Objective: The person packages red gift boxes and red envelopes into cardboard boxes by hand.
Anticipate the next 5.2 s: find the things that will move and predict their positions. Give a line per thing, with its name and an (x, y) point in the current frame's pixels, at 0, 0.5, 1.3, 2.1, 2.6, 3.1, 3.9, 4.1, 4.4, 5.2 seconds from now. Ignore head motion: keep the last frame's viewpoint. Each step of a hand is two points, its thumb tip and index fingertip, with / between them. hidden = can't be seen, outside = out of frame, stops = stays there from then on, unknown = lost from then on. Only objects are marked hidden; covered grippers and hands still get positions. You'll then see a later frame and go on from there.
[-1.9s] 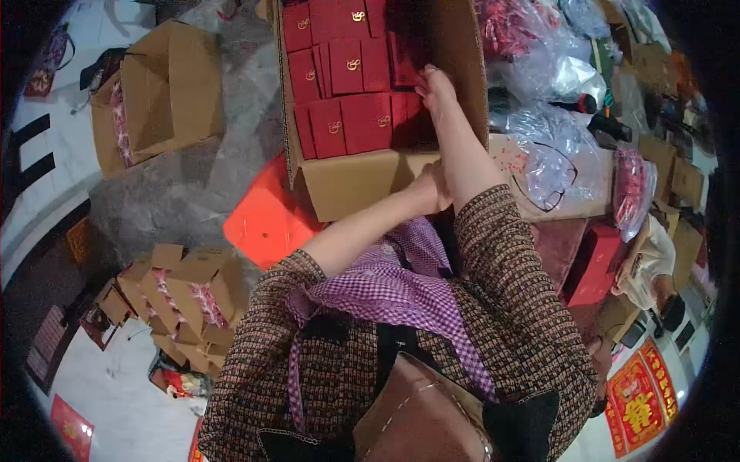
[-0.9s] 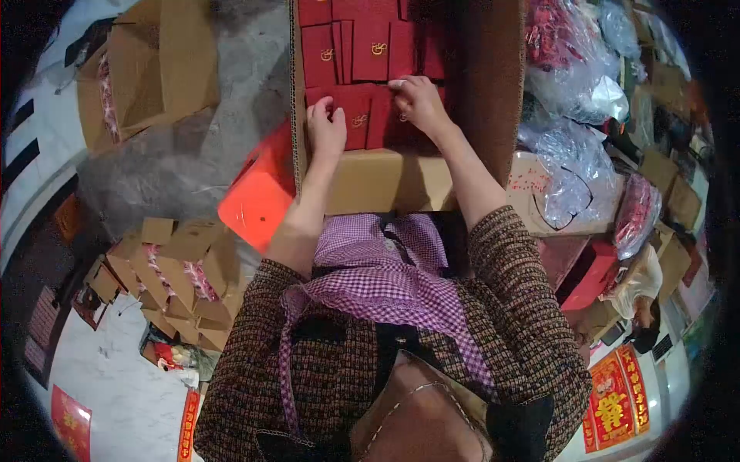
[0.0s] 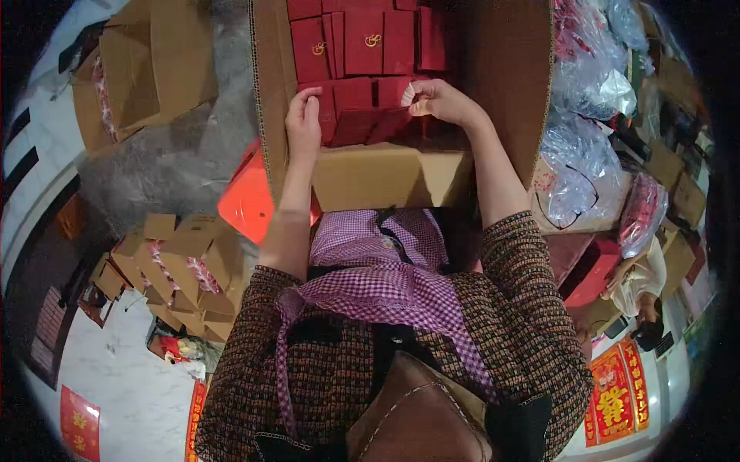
stack of red envelopes: (368, 125) (351, 117) (354, 125) (342, 128) (346, 121) (349, 120) (350, 127) (350, 129) (349, 123) (349, 133)
left hand: (311, 96)/(316, 88) (310, 89)/(307, 78) (334, 126)/(331, 109) (332, 133)/(331, 116) (332, 131)/(329, 113) (333, 130)/(331, 110) (335, 135)/(338, 111) (335, 138)/(339, 115) (335, 138)/(339, 114) (336, 142)/(341, 120)
right hand: (408, 111)/(404, 106) (373, 89)/(370, 81) (373, 94)/(367, 85) (365, 96)/(370, 87) (367, 108)/(372, 100) (369, 113)/(371, 106) (362, 92)/(369, 76) (355, 96)/(365, 80) (364, 112)/(363, 104) (451, 83)/(452, 69)

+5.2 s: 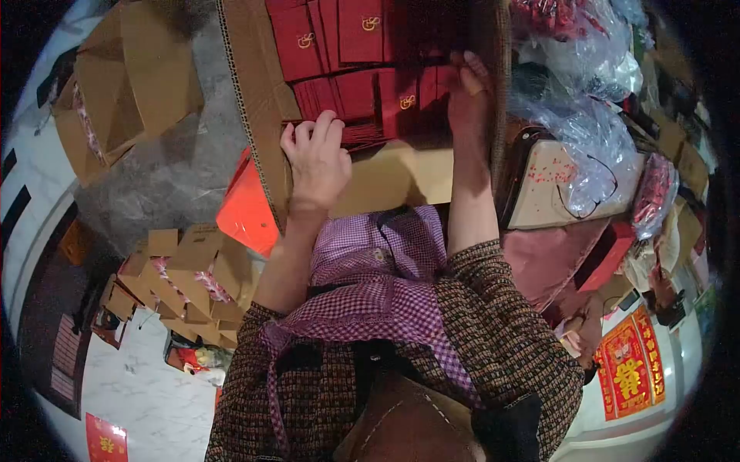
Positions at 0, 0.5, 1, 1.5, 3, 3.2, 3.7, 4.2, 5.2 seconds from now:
stack of red envelopes: (349, 136) (354, 138) (355, 142) (354, 144) (359, 142) (360, 142) (358, 149) stops
left hand: (335, 149)/(339, 124) (341, 155)/(340, 128) (340, 157)/(340, 130) (341, 159)/(343, 132) (347, 164)/(343, 124) (342, 160)/(343, 124) (343, 156)/(346, 135) (339, 165)/(343, 134) (339, 164)/(344, 131)
right hand: (461, 71)/(461, 55) (403, 81)/(396, 65) (401, 78)/(401, 66) (432, 65)/(428, 52) (317, 99)/(326, 95) (365, 71)/(363, 65) outside (451, 57)/(451, 61) (455, 83)/(445, 74)

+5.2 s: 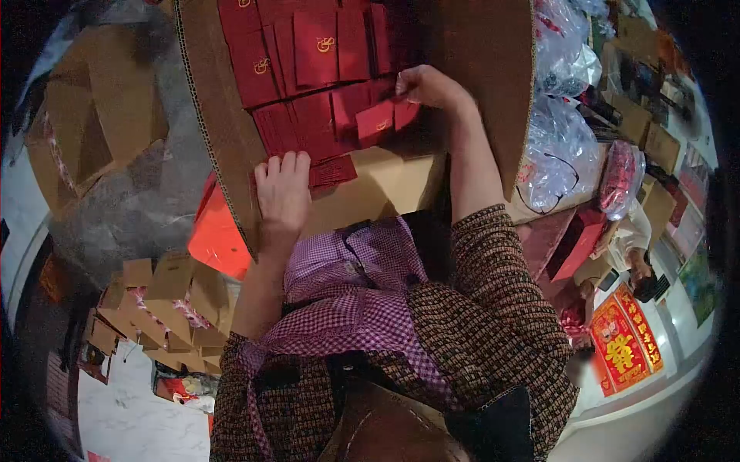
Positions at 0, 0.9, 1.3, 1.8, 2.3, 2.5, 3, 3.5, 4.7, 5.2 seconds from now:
stack of red envelopes: (319, 173) (319, 173) (320, 174) (319, 177) (319, 178) (321, 177) (320, 172) (318, 172) (316, 179) (332, 194)
red envelope with gold logo: (385, 119) (391, 121) (384, 114) (378, 117) (385, 113) (358, 83) (317, 160) hidden hidden hidden
left hand: (299, 188)/(302, 156) (301, 188)/(304, 158) (302, 188)/(305, 160) (301, 184)/(305, 161) (303, 182)/(307, 163) (308, 182)/(310, 164) (307, 196)/(307, 149) (314, 185)/(313, 167) (320, 193)/(319, 177) (326, 217)/(329, 190)
right hand: (408, 97)/(398, 89) (418, 98)/(410, 95) (409, 102)/(395, 88) (403, 113)/(386, 84) (409, 103)/(402, 86) (394, 82)/(396, 62) (325, 179)/(322, 153) (361, 105)/(363, 92) (361, 118)/(355, 101) (345, 169)/(338, 154)

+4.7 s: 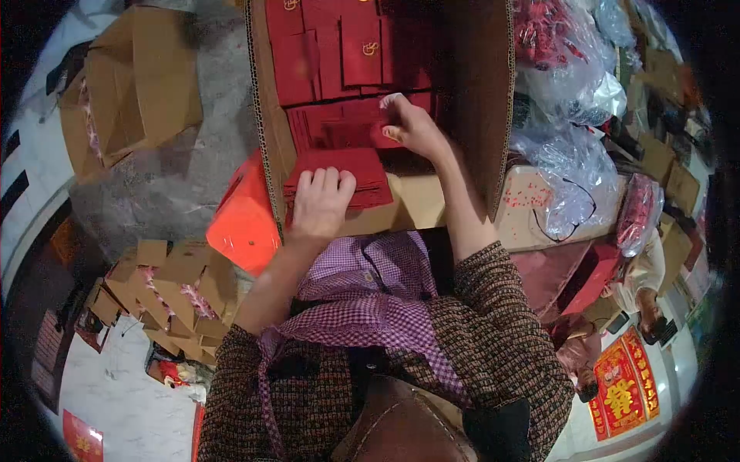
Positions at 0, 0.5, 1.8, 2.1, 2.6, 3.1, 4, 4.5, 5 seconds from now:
stack of red envelopes: (340, 179) (353, 193) (375, 316) (406, 356) (535, 369) (530, 344) (521, 333) (522, 335) (524, 341)
left hand: (342, 193)/(343, 178) (345, 216)/(351, 189) (331, 322)/(333, 313) (369, 365)/(375, 366) (529, 383)/(542, 381) (529, 355)/(540, 355) (520, 336)/(539, 336) stops
right hand: (389, 128)/(385, 111) (368, 170)/(362, 155) (374, 340)/(403, 278) (397, 359)/(439, 326) (518, 358)/(550, 350) (517, 333)/(535, 329) (509, 330)/(525, 321) (513, 344)/(530, 317) (506, 368)/(544, 345)

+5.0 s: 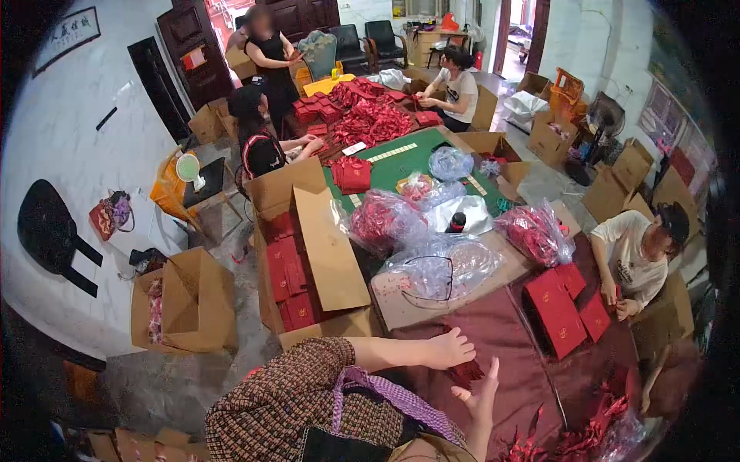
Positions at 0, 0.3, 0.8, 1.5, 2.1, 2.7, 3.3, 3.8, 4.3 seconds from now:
stack of red envelopes: (464, 368) (458, 366) (458, 361) (457, 347) (455, 342) (460, 346) (462, 352) (468, 349) (458, 354)
left hand: (456, 362)/(470, 353) (457, 360)/(467, 351) (447, 358)/(468, 342) (453, 346)/(457, 312) (441, 353)/(457, 312) (450, 348)/(454, 335) (447, 355)/(456, 332) (449, 354)/(453, 320) (441, 358)/(452, 333)
right hand: (451, 392)/(493, 359) (452, 380)/(480, 347) (454, 375)/(474, 354) (458, 371)/(475, 354) (454, 367)/(480, 342) (463, 368)/(481, 344) (460, 380)/(492, 341) (461, 374)/(489, 353) (461, 372)/(477, 355)

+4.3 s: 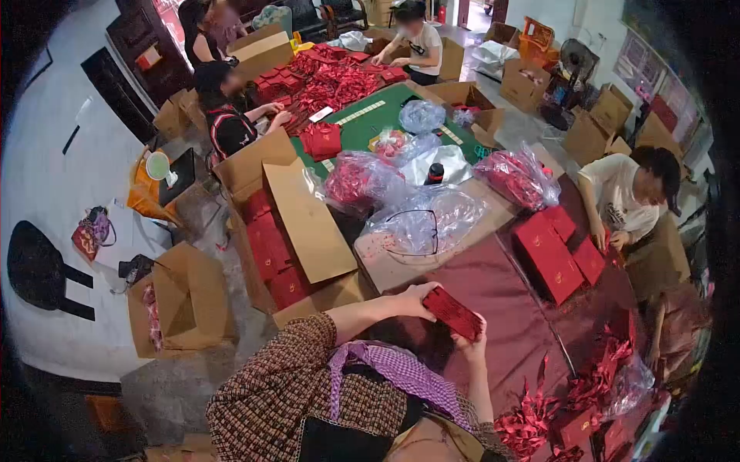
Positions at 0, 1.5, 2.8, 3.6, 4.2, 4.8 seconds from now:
stack of red envelopes: (452, 313) (473, 283) (463, 305) (467, 313) (466, 309) (473, 304)
left hand: (435, 319)/(443, 291) (455, 286)/(456, 267) (464, 314)/(458, 291) (472, 312)/(477, 295) (466, 323)/(464, 277) (460, 307)/(471, 280)
right hand: (458, 331)/(472, 311) (473, 311)/(497, 296) (466, 321)/(470, 310) (475, 311)/(472, 302) (486, 306)/(472, 301) (488, 310)/(483, 295)

